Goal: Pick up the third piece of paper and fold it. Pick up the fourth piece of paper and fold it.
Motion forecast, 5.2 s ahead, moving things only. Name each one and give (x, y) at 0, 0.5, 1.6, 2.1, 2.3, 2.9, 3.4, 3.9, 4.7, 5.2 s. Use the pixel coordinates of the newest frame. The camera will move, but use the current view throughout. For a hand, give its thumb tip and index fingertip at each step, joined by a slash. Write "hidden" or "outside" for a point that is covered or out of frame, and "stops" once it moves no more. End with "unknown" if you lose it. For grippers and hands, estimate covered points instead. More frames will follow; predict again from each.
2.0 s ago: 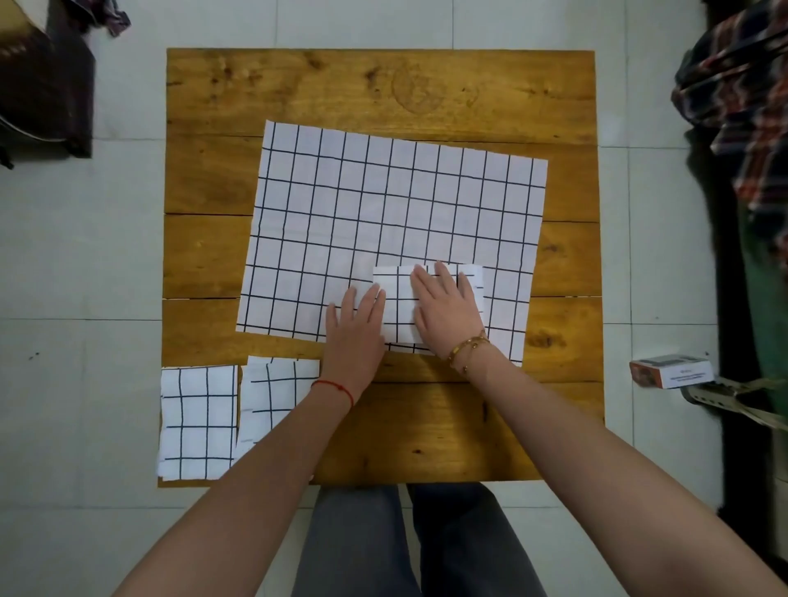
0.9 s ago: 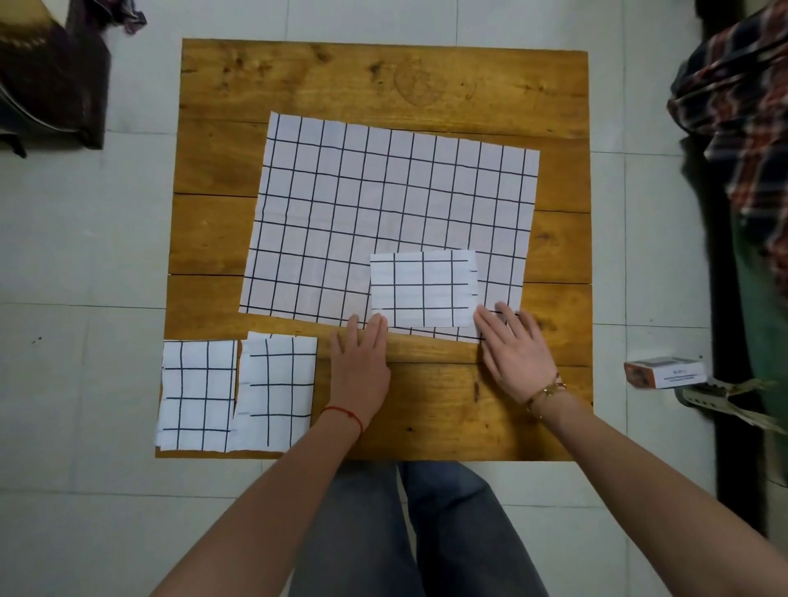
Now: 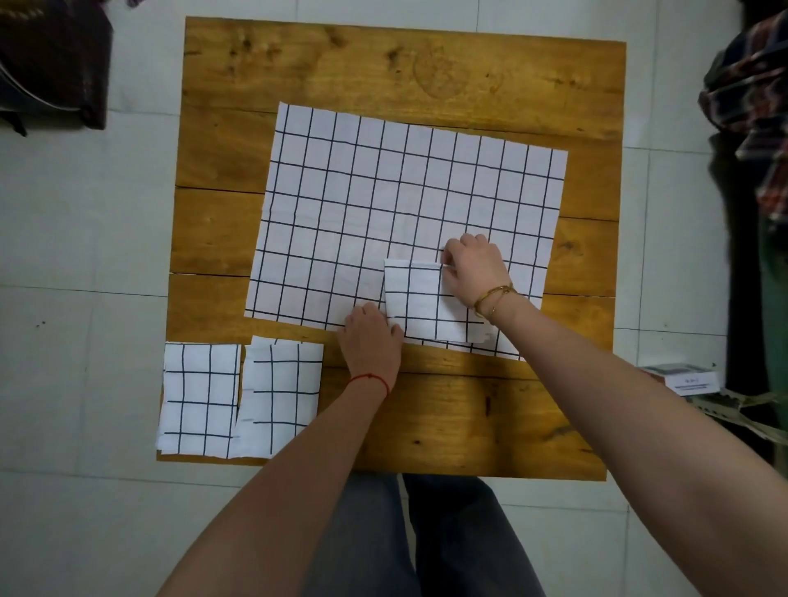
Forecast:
white grid-patterned paper: (437, 302) (417, 299) (362, 409) stops
white grid-patterned paper: (408, 227) (408, 227) (408, 227) (408, 227) (408, 231) (443, 163) (442, 155) (436, 152) (625, 170) hidden
left hand: (395, 318)/(384, 316) (377, 320)/(364, 308) (331, 417)/(320, 398) (317, 392)/(314, 372) (315, 356)/(319, 332) (319, 270)/(335, 236) (322, 269)/(346, 232) (367, 246)/(372, 248) unknown
right hand: (450, 262)/(449, 257) (447, 287)/(451, 290) (397, 406)/(405, 418) (413, 358)/(412, 342) (411, 336)/(411, 305) (476, 225)/(484, 209) (369, 302)/(373, 279) (398, 272)/(423, 247) unknown

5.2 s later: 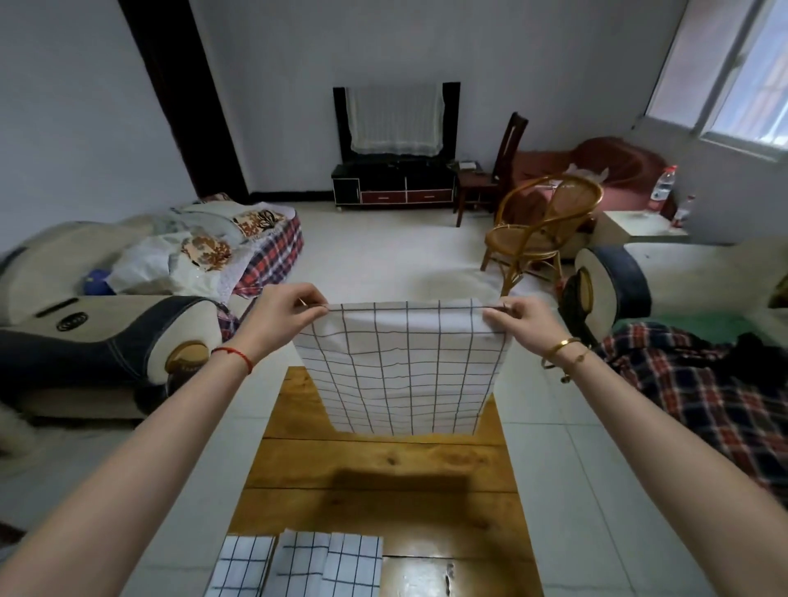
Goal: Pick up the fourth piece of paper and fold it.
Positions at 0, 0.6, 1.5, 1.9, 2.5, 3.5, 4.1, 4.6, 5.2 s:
white grid-patterned paper: (404, 367) (400, 376) (380, 427) (378, 421) (382, 430) (383, 451) (389, 455) (393, 439) (393, 446)
left hand: (327, 311)/(327, 306) (314, 319)/(318, 317) (328, 351)/(332, 349) (330, 372)/(334, 367) (330, 404)/(336, 400) (324, 425)/(325, 436) (356, 417)/(356, 421) (342, 422)/(345, 426) (361, 436)/(362, 413)
right hand: (482, 310)/(494, 326) (483, 316)/(500, 329) (447, 355)/(451, 367) (445, 374)/(445, 380) (450, 403)/(448, 407) (450, 449)/(448, 453) (438, 431)/(442, 439) (450, 419)/(448, 422) (414, 436)/(415, 418)

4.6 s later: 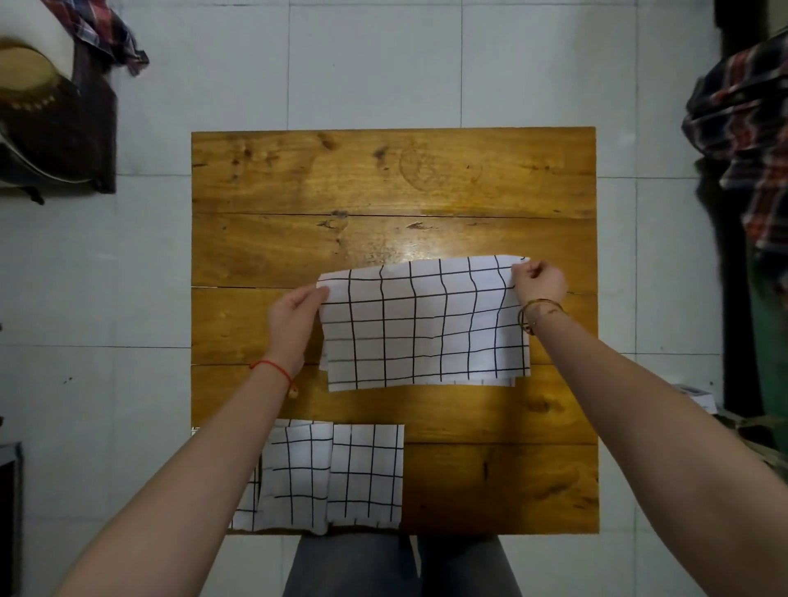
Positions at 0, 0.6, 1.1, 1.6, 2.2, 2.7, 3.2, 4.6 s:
white grid-patterned paper: (425, 324) (423, 320) (426, 322) (425, 318) (423, 319) (418, 316) (395, 317) (437, 316)
left hand: (328, 291)/(335, 295) (366, 296)/(362, 254) (370, 308)/(358, 271) (364, 297)/(354, 257) (361, 298)/(350, 254) (348, 311)/(334, 327) (330, 320)/(319, 285) (463, 339)/(444, 287)
right hand: (525, 265)/(524, 278) (456, 292)/(459, 257) (463, 291)/(471, 260) (386, 293)/(389, 260) (505, 279)/(522, 251) (437, 319)/(443, 272) (395, 327)/(412, 255) (482, 284)/(487, 311)

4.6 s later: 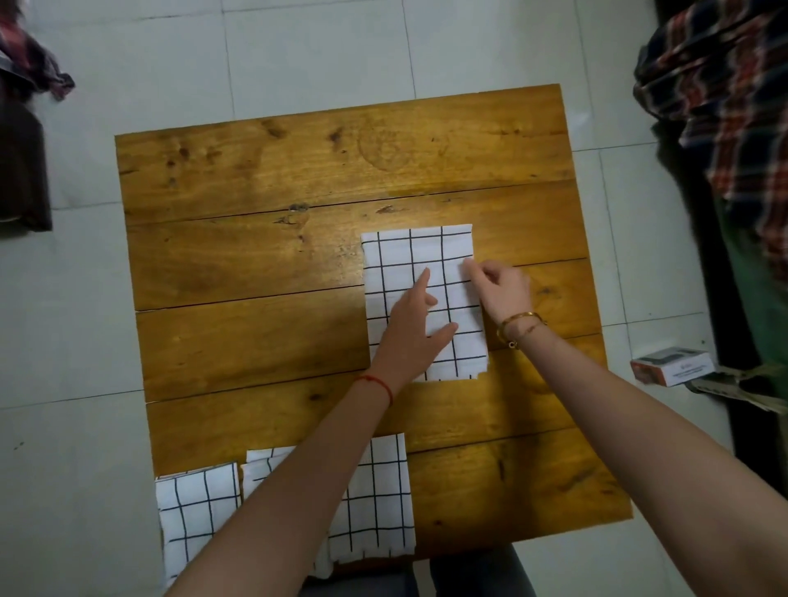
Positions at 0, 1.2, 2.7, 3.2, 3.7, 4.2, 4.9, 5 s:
white grid-patterned paper: (424, 303) (413, 312) (412, 312) (412, 313) (411, 308) (419, 307) (424, 336) (426, 337)
left hand: (456, 324)/(427, 270) (374, 302)/(365, 241) (364, 412)/(359, 374) (360, 330)/(346, 321) (365, 311)/(352, 303) (361, 320)/(363, 311) (363, 327)/(370, 308) (373, 339)/(374, 306)
right hand: (468, 260)/(477, 290) (396, 285)/(380, 245) (408, 288)/(402, 253) (480, 297)/(485, 300) (448, 298)/(464, 304) (470, 307)/(476, 297) (491, 302)/(472, 301) (479, 300)/(464, 294)

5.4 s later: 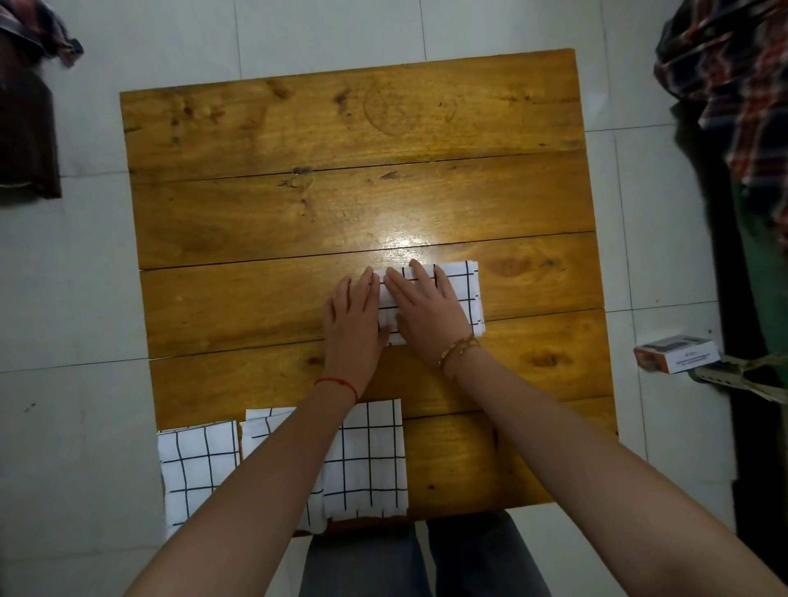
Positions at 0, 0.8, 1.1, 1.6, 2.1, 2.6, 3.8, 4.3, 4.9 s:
white grid-patterned paper: (426, 303) (422, 303) (421, 305) (417, 306) (420, 322) (449, 405) (444, 450) (437, 450) (432, 464)
white grid-patterned paper: (265, 437) (265, 437) (265, 437) (265, 437) (265, 437) (265, 437) (265, 437) (265, 437) (289, 459)
left hand: (386, 328)/(372, 278) (377, 374)/(376, 337) (376, 387)/(374, 340) (379, 334)/(356, 331) (376, 325)/(367, 322) (416, 416)/(402, 394) (368, 504)/(331, 470) (328, 511)/(308, 468) (194, 536)/(152, 502)
right hand: (400, 316)/(394, 277) (414, 361)/(400, 327) (460, 367)/(452, 333) (435, 273)/(434, 265) (447, 306)/(447, 301) (479, 405)/(490, 414) (484, 481)/(493, 444) (473, 482)/(480, 446) (319, 509)/(326, 470)

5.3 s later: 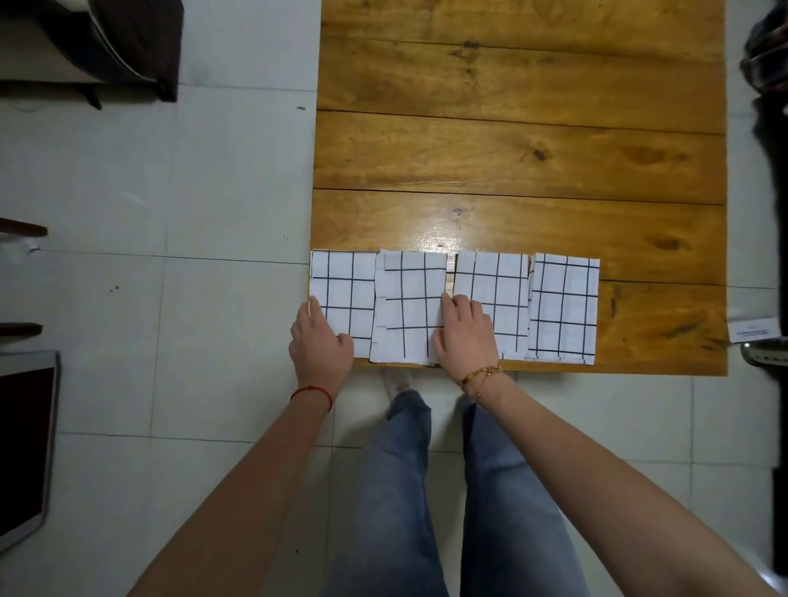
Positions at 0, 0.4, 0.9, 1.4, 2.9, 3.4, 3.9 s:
white grid-patterned paper: (491, 306) (491, 306) (492, 306) (479, 307) stops
white grid-patterned paper: (564, 309) (564, 309) (564, 309) (564, 309) (546, 314) stops
left hand: (338, 335)/(308, 300) (336, 342)/(310, 304) (364, 340)/(351, 296) (393, 348)/(374, 307) (460, 349)/(447, 307) (411, 345)/(397, 306) (339, 342)/(314, 304)
right hand: (442, 336)/(449, 303) (438, 333)/(447, 305) (491, 324)/(500, 301) (511, 342)/(522, 315) (576, 339)/(586, 313) (526, 328)/(529, 300) (444, 332)/(446, 306)

